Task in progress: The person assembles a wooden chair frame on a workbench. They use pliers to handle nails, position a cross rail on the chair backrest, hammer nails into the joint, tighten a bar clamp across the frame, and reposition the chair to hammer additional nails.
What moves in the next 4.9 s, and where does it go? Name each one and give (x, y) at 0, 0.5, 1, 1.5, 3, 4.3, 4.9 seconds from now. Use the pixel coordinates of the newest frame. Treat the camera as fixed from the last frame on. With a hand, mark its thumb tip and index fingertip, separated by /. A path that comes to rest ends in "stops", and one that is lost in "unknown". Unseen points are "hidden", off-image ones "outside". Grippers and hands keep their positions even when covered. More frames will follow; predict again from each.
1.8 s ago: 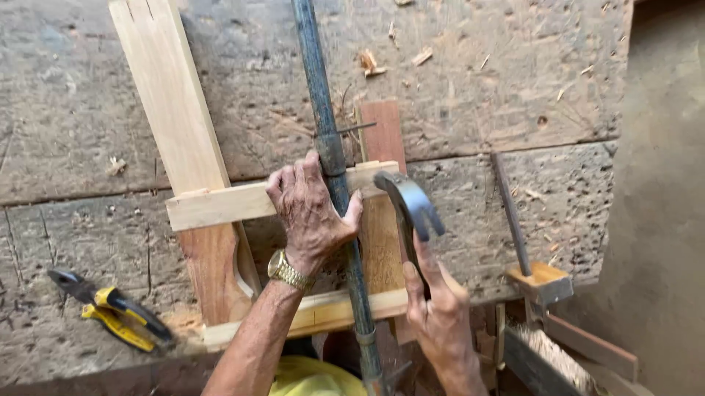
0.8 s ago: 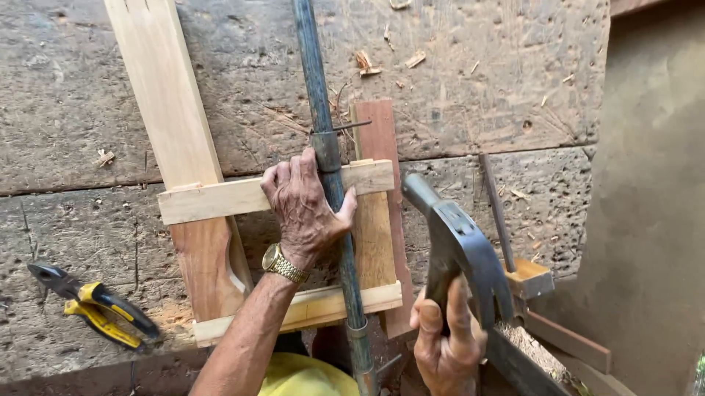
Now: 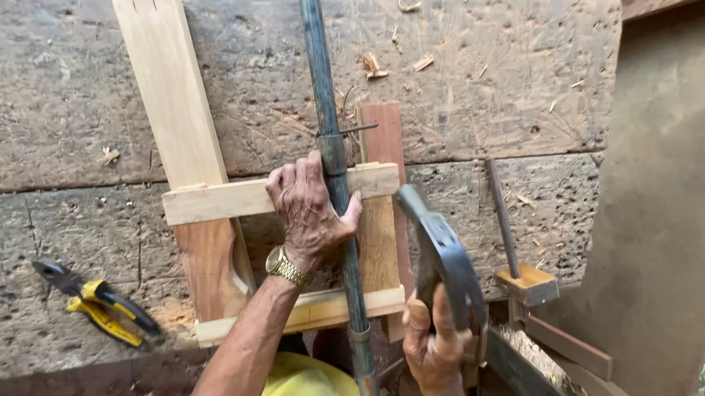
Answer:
claw hammer: (436, 264) (400, 228) (419, 228) (415, 187) (482, 275) (465, 273) (458, 270)
left hand: (359, 193)/(324, 151) (356, 192)/(321, 151) (360, 192)/(326, 151) (175, 302)/(170, 303) (74, 290)/(54, 278) (393, 173)/(397, 154) (393, 174)/(398, 153)
right hand: (408, 307)/(429, 288) (401, 268)/(411, 246) (410, 264)/(423, 236) (425, 234)/(434, 199) (467, 297)/(491, 270) (452, 300)/(476, 276) (442, 301)/(464, 277)

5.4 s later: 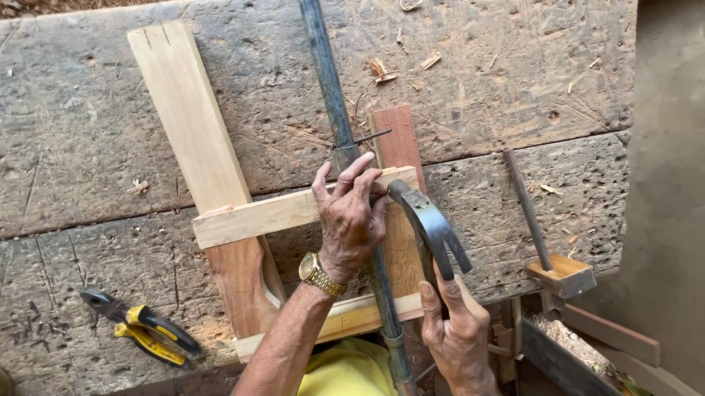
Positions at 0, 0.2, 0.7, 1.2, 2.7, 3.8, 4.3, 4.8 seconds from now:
claw hammer: (426, 244) (425, 248) (453, 275) (491, 241) (482, 244) (446, 273) (437, 273) (460, 284)
left hand: (385, 191)/(382, 167) (387, 195)/(382, 171) (385, 224)/(344, 170) (372, 221)/(354, 191) (358, 213)/(321, 190) (358, 237)/(333, 196) (362, 228)/(332, 197) (363, 227)/(331, 196)
right hand: (420, 289)/(431, 258) (421, 292)/(432, 258) (438, 320)/(459, 288) (471, 270)/(501, 248) (466, 277)/(493, 282) (430, 320)/(464, 298) (425, 338)/(444, 302) (433, 336)/(455, 309)

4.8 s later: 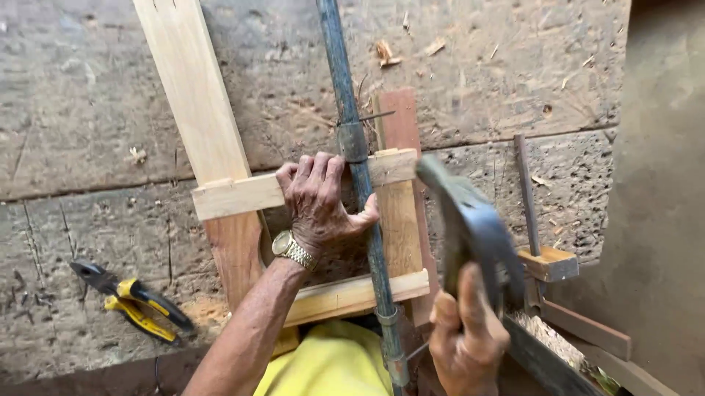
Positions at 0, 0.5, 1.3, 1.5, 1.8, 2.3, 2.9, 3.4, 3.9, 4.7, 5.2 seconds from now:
claw hammer: (463, 244) (412, 219) (417, 217) (464, 253) (426, 223) (443, 253) (417, 212) (472, 217) (494, 268) (489, 252) (503, 251)
left hand: (373, 194)/(345, 164) (373, 197)/(345, 168) (371, 197)/(344, 168) (371, 196)/(344, 169) (370, 196)/(342, 168) (367, 195)/(340, 168) (363, 195)/(334, 169) (322, 235)/(291, 207) (56, 300)/(26, 296) (151, 318)/(143, 320) (434, 305)/(436, 312)
right hand: (435, 293)/(460, 263) (417, 272)/(428, 241) (418, 273)/(429, 238) (435, 306)/(455, 284) (416, 278)/(434, 252) (415, 286)/(438, 270) (411, 264)/(425, 239) (458, 253)/(474, 228) (490, 280)/(507, 258) (476, 263)/(499, 246) (489, 267)/(509, 249)

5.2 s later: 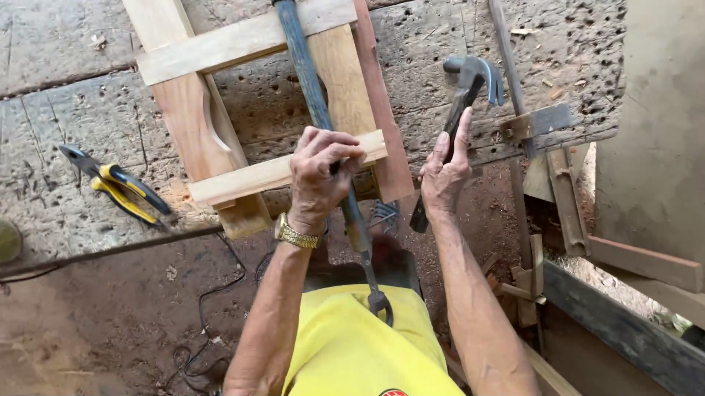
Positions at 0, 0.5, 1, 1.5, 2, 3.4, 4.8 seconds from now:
claw hammer: (458, 113) (460, 121) (438, 177) (435, 210) (459, 238) (431, 217) (410, 193)
left hand: (363, 151)/(362, 155) (363, 142)/(359, 137) (358, 152)/(357, 151) (364, 139)/(358, 138) (347, 131)/(339, 141) (360, 145)/(358, 128) (357, 164)/(333, 123)
right hand: (444, 135)/(466, 111) (448, 141)/(472, 118) (430, 215)/(449, 183) (427, 247)/(443, 216) (445, 264)/(470, 234) (416, 256)/(442, 221) (410, 249)/(421, 220)

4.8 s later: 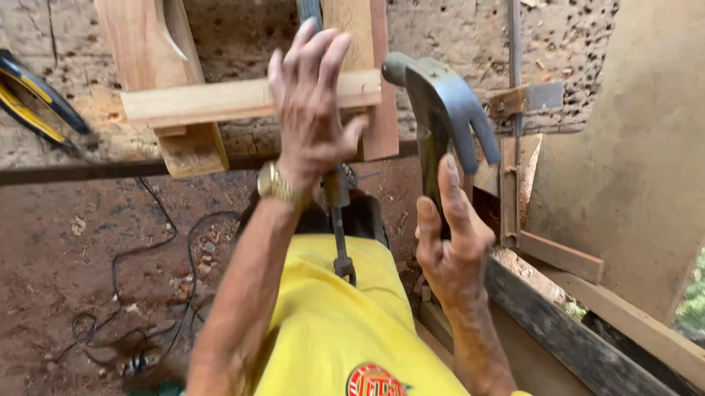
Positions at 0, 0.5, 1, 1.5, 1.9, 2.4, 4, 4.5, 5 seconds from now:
claw hammer: (434, 137) (457, 146) (431, 159) (394, 134) (392, 137) (404, 130) (397, 108) (396, 88) (387, 117)
left hand: (358, 110)/(346, 46) (341, 119)/(326, 47) (342, 125)/(323, 48) (340, 127)/(323, 50) (338, 127)/(323, 52) (335, 126)/(321, 45) (218, 113)/(218, 104) outside outside
right hand: (421, 206)/(446, 169) (429, 209)/(458, 178) (415, 210)/(425, 178) (402, 186)/(405, 153) (399, 188)/(406, 154) (403, 183)/(414, 147) (405, 160)/(410, 112) (396, 140)/(408, 95) (381, 162)/(397, 114)

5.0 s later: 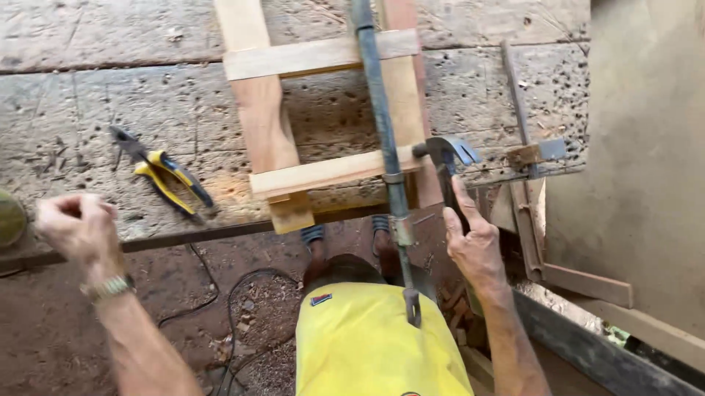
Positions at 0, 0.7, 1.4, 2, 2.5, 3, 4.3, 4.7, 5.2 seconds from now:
claw hammer: (448, 181) (517, 231) (486, 219) (474, 207) (456, 197) (452, 199) (457, 199) (457, 204) (476, 201)
small metal nail: hidden (418, 148) (417, 152) (415, 154) (409, 162) (408, 167) hidden hidden (414, 159)
left hand: (87, 197)/(83, 196) (419, 149)/(425, 142) (413, 154)/(420, 133) (413, 154)/(418, 139) (407, 161)/(405, 140) (402, 162)/(400, 142) (407, 199)/(386, 150) stops
right hand: (446, 216)/(457, 179) (511, 261)/(523, 229) (479, 257)/(494, 219) (467, 247)/(484, 211) (455, 239)/(468, 207) (453, 242)/(465, 209) (462, 235)/(467, 204) (463, 234)/(468, 204) (471, 243)/(482, 212)

